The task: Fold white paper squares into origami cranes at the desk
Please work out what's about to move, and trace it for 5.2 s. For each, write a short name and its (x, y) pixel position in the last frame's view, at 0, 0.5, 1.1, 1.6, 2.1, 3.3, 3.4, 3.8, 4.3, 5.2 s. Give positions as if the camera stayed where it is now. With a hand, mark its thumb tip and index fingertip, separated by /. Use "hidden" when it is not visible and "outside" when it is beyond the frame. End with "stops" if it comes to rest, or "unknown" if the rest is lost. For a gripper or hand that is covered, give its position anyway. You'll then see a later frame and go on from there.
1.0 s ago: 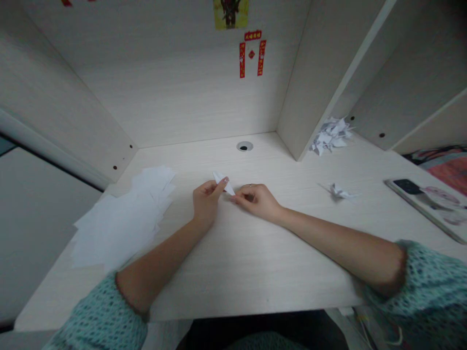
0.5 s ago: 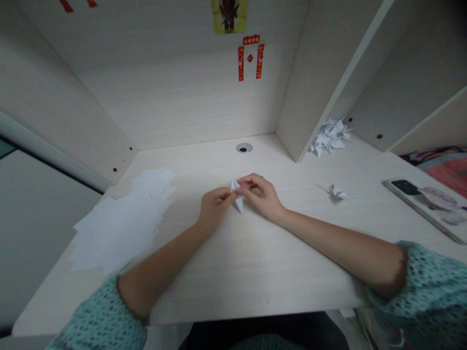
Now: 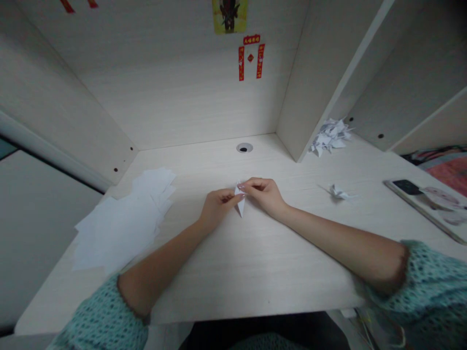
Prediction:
white folded paper crane: (240, 199) (242, 203) (230, 188) (229, 186) (228, 183) (230, 183) (230, 183) (232, 189) (236, 193) (238, 192)
left hand: (244, 197)/(235, 207) (247, 200)/(237, 210) (226, 180)/(233, 186) (227, 182)/(233, 185) (226, 181)/(231, 188) (229, 183)/(233, 193) (229, 184)/(234, 193) (230, 185)/(231, 198) (233, 187)/(234, 201) (234, 189)/(238, 201)
right hand: (240, 188)/(240, 190) (239, 188)/(240, 192) (235, 202)/(229, 184) (239, 198)/(226, 183) (237, 195)/(231, 187) (240, 198)/(231, 192) (239, 199)/(231, 192) (239, 197)/(231, 191) (239, 194)/(238, 195) (238, 194)/(241, 197)

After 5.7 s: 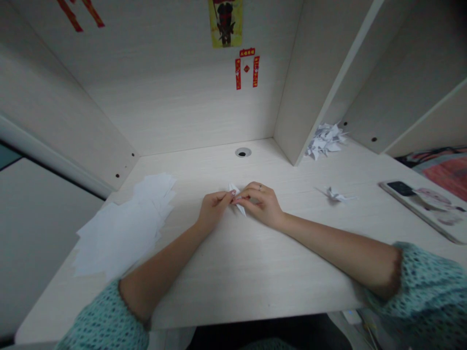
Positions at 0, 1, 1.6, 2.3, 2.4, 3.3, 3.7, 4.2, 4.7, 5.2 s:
left hand: (235, 194)/(236, 207) (231, 192)/(236, 199) (233, 193)/(236, 192) (233, 192)/(235, 193) (233, 193)/(235, 194) (229, 189)/(232, 196) stops
right hand: (236, 202)/(236, 202) (237, 192)/(238, 193) (236, 194)/(238, 194) (236, 195)/(238, 194) (236, 195)/(239, 194) (235, 196)/(236, 198) (234, 198)/(240, 202) stops

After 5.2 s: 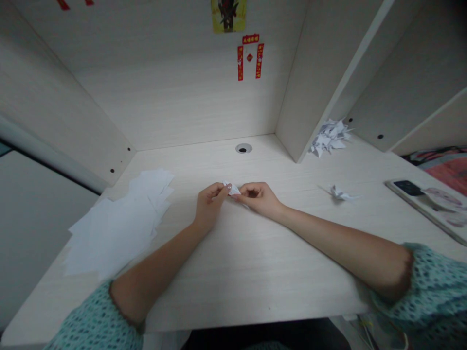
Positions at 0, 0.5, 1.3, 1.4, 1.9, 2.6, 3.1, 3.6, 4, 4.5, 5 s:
right hand: (233, 197)/(239, 202) (234, 194)/(236, 200) (235, 192)/(236, 193) (238, 188)/(238, 187) (240, 195)/(231, 189) (241, 194)/(231, 192) (236, 196)/(234, 196) (238, 191)/(236, 193) (238, 189)/(240, 189) (238, 191)/(239, 191) (237, 191)/(239, 186)

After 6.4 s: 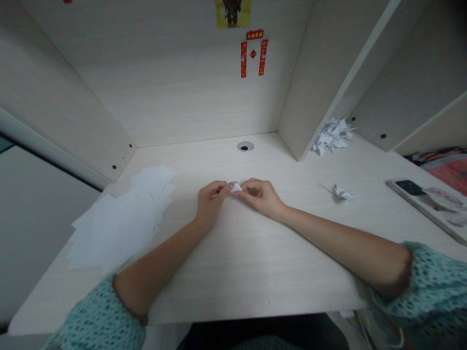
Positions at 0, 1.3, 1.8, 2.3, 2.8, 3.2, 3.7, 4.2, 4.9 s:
left hand: (231, 186)/(234, 191) (226, 179)/(234, 182) (242, 194)/(241, 186) (237, 190)/(234, 186) stops
right hand: (235, 193)/(237, 196) (238, 189)/(240, 198) (241, 185)/(240, 196) (238, 190)/(233, 185) (239, 187)/(237, 185) stops

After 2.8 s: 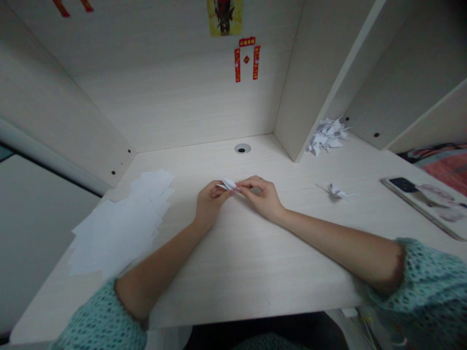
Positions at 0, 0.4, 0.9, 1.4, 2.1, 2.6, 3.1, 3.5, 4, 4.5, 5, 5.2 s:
white folded paper crane: (228, 185) (231, 182) (232, 182) (231, 184) (231, 183) (230, 184) (237, 188) (237, 192) stops
left hand: (235, 192)/(231, 187) (235, 190)/(230, 186) (233, 188)/(230, 184) (233, 189)/(234, 193) (234, 189)/(234, 193) (235, 191)/(233, 197) (240, 196)/(235, 204) stops
right hand: (237, 189)/(235, 187) (238, 190)/(237, 190) (237, 188)/(237, 190) (238, 189)/(236, 190) (237, 187)/(236, 189) (238, 186)/(236, 187) (243, 180)/(239, 181) (239, 183)/(239, 183) (241, 182)/(239, 184) (240, 184)/(238, 184) stops

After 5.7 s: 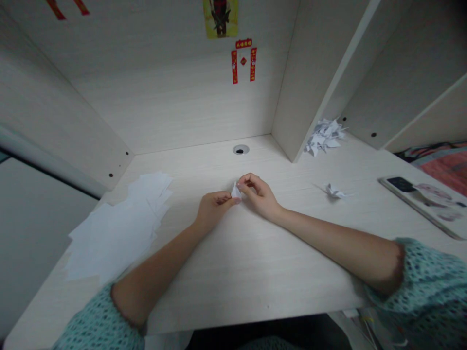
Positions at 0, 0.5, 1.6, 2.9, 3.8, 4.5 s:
white folded paper crane: (236, 192) (235, 191) (229, 185) stops
left hand: (240, 200)/(233, 207) (239, 198)/(231, 207) (232, 192)/(233, 196) (231, 190)/(233, 199) (233, 192)/(233, 199) (234, 193)/(234, 201)
right hand: (238, 185)/(239, 188) (238, 185)/(237, 187) (243, 180)/(242, 183) (240, 184)/(237, 184) (242, 183)/(239, 184) (248, 177)/(242, 181)

